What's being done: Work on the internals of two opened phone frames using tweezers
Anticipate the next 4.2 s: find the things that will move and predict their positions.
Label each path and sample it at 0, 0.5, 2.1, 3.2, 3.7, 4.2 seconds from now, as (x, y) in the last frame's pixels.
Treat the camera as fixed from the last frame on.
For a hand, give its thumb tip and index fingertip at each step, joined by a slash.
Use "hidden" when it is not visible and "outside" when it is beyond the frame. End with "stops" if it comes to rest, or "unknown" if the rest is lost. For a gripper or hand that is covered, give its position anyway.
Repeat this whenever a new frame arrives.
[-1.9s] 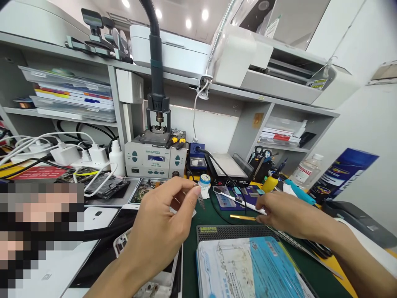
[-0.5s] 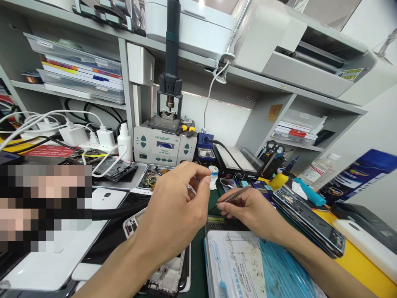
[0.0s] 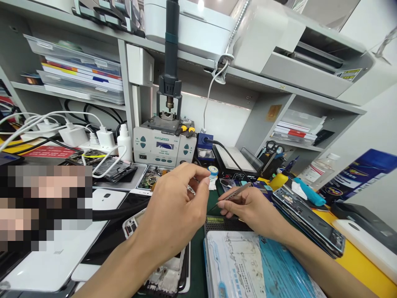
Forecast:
metal tweezers: (232, 195) (251, 186) hidden hidden hidden (288, 186)
left hand: (209, 178)/(212, 181) (208, 203)/(210, 199) unknown
right hand: (214, 202)/(219, 210) (234, 188)/(234, 196) unknown

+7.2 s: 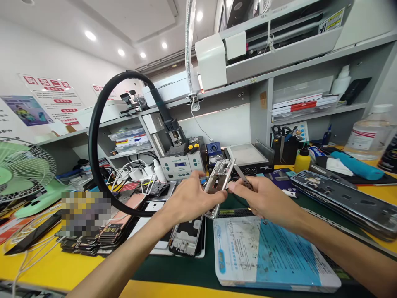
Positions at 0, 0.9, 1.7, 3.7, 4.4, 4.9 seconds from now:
metal tweezers: (243, 176) (247, 169) (250, 178) (280, 172) (282, 210) (285, 222)
white opened phone frame with metal plate: (217, 185) (238, 195) (257, 215) (249, 222) (243, 225) (242, 229)
left hand: (223, 191)/(208, 180) (207, 182)/(205, 176) (213, 208)/(213, 190) (221, 241)/(223, 201) (219, 245)/(220, 203) (220, 252)/(222, 207)
right hand: (225, 185)/(237, 197) (237, 180)/(258, 190) (244, 190)/(263, 198) (274, 148)/(265, 175) (250, 218)/(255, 230) (252, 231)/(253, 238)

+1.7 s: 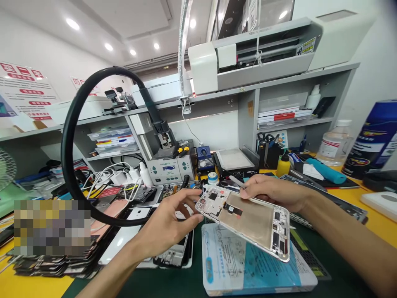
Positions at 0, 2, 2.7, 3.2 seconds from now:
metal tweezers: (238, 182) (266, 177) (267, 213) (270, 225)
white opened phone frame with metal plate: (244, 219) (235, 225) (230, 229) (230, 233)
left hand: (201, 214)/(202, 194) (209, 248)/(212, 206) (207, 252)/(208, 208) (207, 259)/(210, 212)
right hand: (232, 194)/(249, 202) (260, 154)/(252, 180) (238, 222)/(243, 235) (239, 236)/(240, 242)

